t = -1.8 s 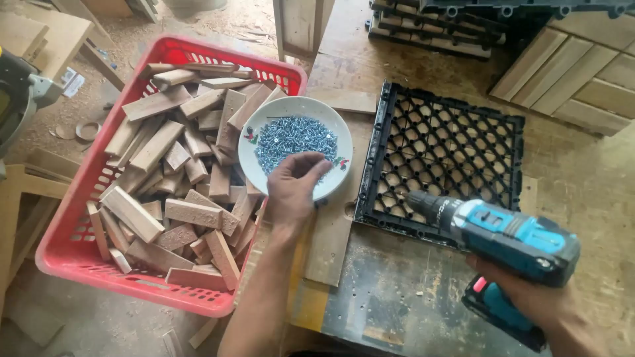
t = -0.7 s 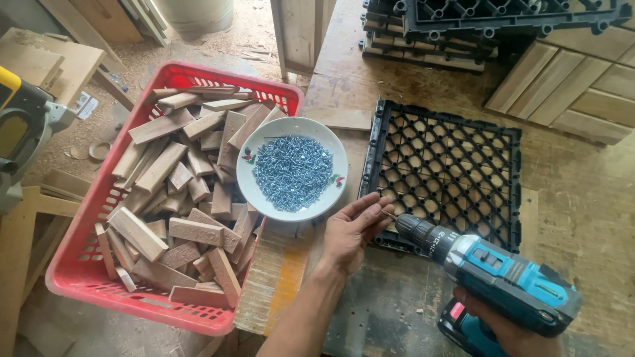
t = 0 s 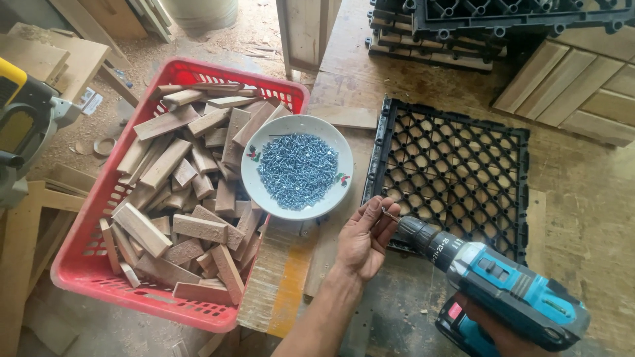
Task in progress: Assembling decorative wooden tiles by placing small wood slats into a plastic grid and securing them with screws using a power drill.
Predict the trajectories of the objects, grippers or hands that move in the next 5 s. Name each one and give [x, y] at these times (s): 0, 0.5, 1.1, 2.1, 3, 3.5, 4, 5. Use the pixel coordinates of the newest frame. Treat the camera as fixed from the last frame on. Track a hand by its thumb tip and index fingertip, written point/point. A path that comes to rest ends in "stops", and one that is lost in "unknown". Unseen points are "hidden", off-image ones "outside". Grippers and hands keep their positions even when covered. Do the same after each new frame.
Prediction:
blue cordless drill: [508, 290] [513, 293] [481, 165] [419, 128] [516, 241] [489, 265] [505, 268] [509, 156]
small silver screw: [385, 211] [391, 227] [383, 173] hidden hidden hidden hidden hidden
left hand: [375, 203]/[381, 199] [384, 215]/[387, 211] [403, 222]/[401, 213] [303, 163]/[291, 153] [306, 172]/[300, 171] [310, 185]/[303, 179] [331, 176]/[331, 166] [415, 190]/[393, 170]
right hand: [460, 296]/[537, 270] [526, 341]/[557, 304] [463, 200]/[472, 179] [430, 169]/[424, 139] [489, 265]/[508, 227] [462, 282]/[479, 258] [471, 283]/[495, 259] [478, 187]/[493, 185]

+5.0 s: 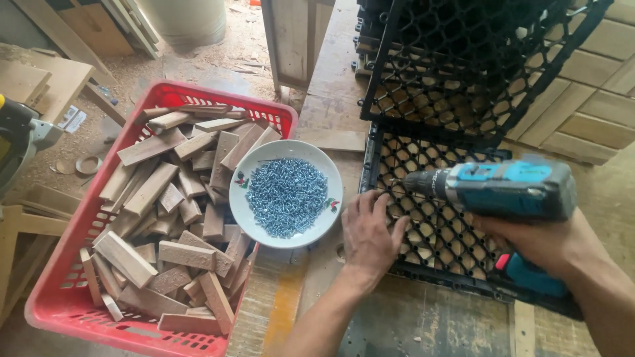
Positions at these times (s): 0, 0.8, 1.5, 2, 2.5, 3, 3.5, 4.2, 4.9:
blue cordless drill: [501, 188] [426, 133] [471, 155] [539, 202] [523, 234] [564, 227] [620, 237] [615, 253] [623, 277]
empty black plastic grid: [471, 55] [471, 55] [471, 55] [471, 55] [470, 90] [459, 87] outside [480, 46] [471, 79]
left hand: [410, 218]/[387, 197] [408, 221]/[384, 204] [450, 267]/[430, 227] [446, 321]/[424, 277] [387, 118]/[361, 99] [375, 89]/[367, 100] [384, 9]/[379, 30] [386, 69]/[386, 68] [331, 166]/[314, 155]
right hand: [472, 218]/[487, 216] [432, 169]/[427, 152] [464, 198]/[466, 179] [521, 235]/[533, 235] [498, 267]/[508, 265] [527, 244]/[544, 275] [561, 234]/[562, 241] [560, 251]/[563, 275] [561, 271]/[560, 284]

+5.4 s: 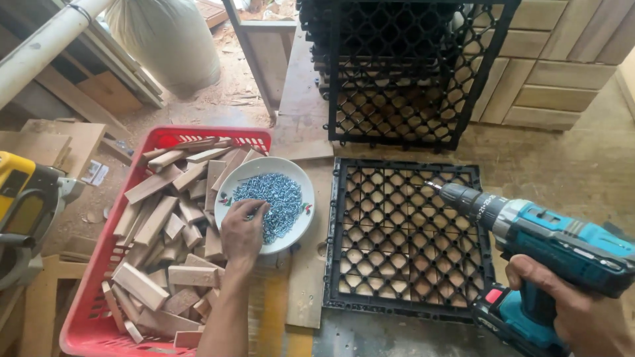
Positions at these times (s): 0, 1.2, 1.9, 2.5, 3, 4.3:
blue cordless drill: [551, 241] [466, 202] [403, 180] [383, 187] [496, 259] [471, 195]
left hand: [268, 206]/[265, 203] [330, 203]/[340, 207] [294, 211]/[277, 200] [287, 206]/[283, 195] [377, 211]/[383, 221] [292, 211]/[291, 205]
right hand: [511, 248]/[520, 277] [439, 224]/[469, 193] [388, 208]/[400, 186] [374, 219]/[384, 194] [463, 276]/[498, 242] [445, 219]/[460, 201]

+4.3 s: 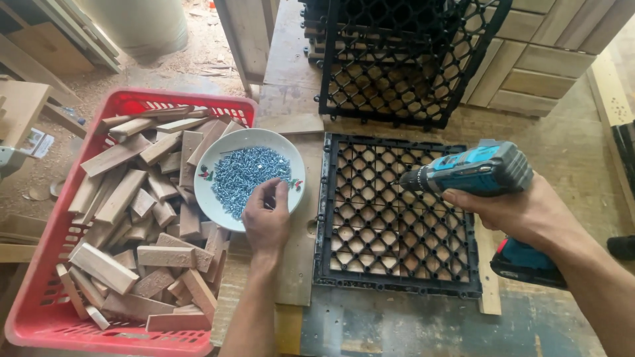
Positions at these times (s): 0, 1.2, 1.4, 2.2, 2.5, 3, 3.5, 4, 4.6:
blue cordless drill: [474, 172] [468, 194] [523, 240] [537, 208] [509, 187] [487, 166] [485, 182] [537, 254] [530, 223]
small silver screw: hidden [355, 200] [392, 195] [428, 198] [419, 194] hidden hidden hidden hidden
small silver screw: hidden hidden hidden hidden hidden hidden hidden [399, 200] [418, 188]
left hand: [283, 187]/[280, 181] [345, 197]/[351, 195] [387, 194]/[393, 197] [363, 184]/[366, 183] [266, 177]/[261, 173] [264, 194]/[259, 194] [261, 189]/[256, 189] [380, 194]/[385, 192] [397, 182]/[412, 204]
right hand: [449, 195]/[461, 177] [451, 221]/[470, 178] [485, 250]/[497, 274] [506, 224]/[517, 216] [484, 205]/[493, 188] [466, 194]/[477, 181] [469, 212]/[475, 186] [493, 262]/[508, 288] [501, 248]/[517, 207]

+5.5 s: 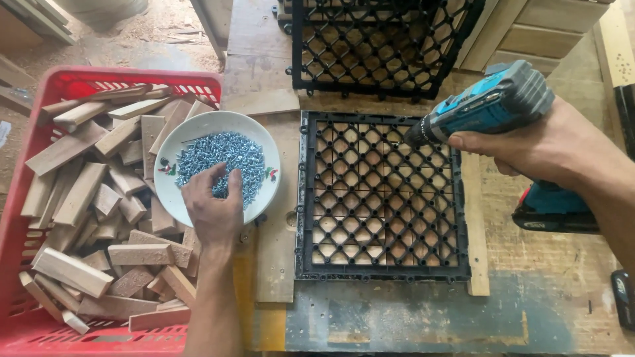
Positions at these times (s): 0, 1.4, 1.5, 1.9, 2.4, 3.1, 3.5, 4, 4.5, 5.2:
blue cordless drill: [486, 107] [458, 98] [457, 98] [444, 110] [446, 118] [537, 247] [545, 261] [550, 220] [547, 218] [523, 201]
small silver screw: hidden hidden hidden hidden hidden [402, 189] [414, 204] [441, 207] [435, 205] hidden
left hand: [235, 172]/[225, 165] [249, 175]/[231, 165] [249, 176]/[230, 165] [254, 182]/[239, 166] [233, 177]/[234, 169] [392, 187]/[397, 190] [411, 202]/[417, 206] [301, 179]/[301, 170] [246, 189]/[240, 179] [253, 192]/[246, 180]
right hand: [455, 138]/[483, 151] [433, 133]/[454, 124] [433, 135]/[448, 117] [429, 146]/[438, 122] [431, 158]/[444, 129] [495, 267]/[525, 234] [510, 281]/[543, 252] [529, 252]/[542, 221] [523, 248]/[536, 236] [518, 238]/[524, 197]

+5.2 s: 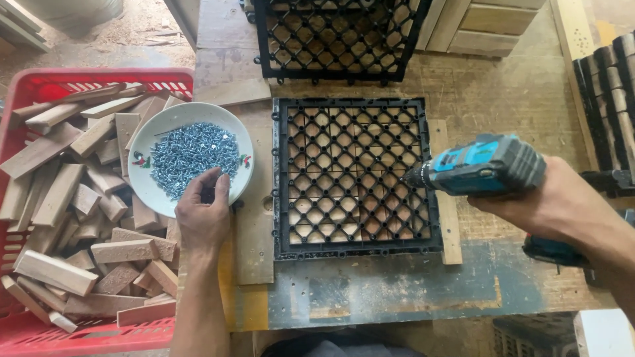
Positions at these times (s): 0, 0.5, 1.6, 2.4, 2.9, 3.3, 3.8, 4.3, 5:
blue cordless drill: [478, 168] [455, 146] [497, 207] [483, 218] [472, 182] [463, 165] [447, 162] [469, 178] [456, 205]
left hand: [224, 179]/[218, 169] [197, 178]/[190, 171] [299, 178]/[307, 176] [338, 178]/[354, 192] [203, 174]/[194, 167] [211, 172]/[197, 163] [219, 175]/[205, 165] [199, 175]/[195, 175] [326, 171]/[332, 171]
right hand: [473, 202]/[480, 164] [463, 182]/[464, 161] [465, 237]/[516, 185] [466, 249]/[472, 196] [455, 214]/[461, 178] [449, 198]/[449, 162] [452, 194]/[453, 173] [453, 214]/[463, 163] [426, 234]/[436, 197]

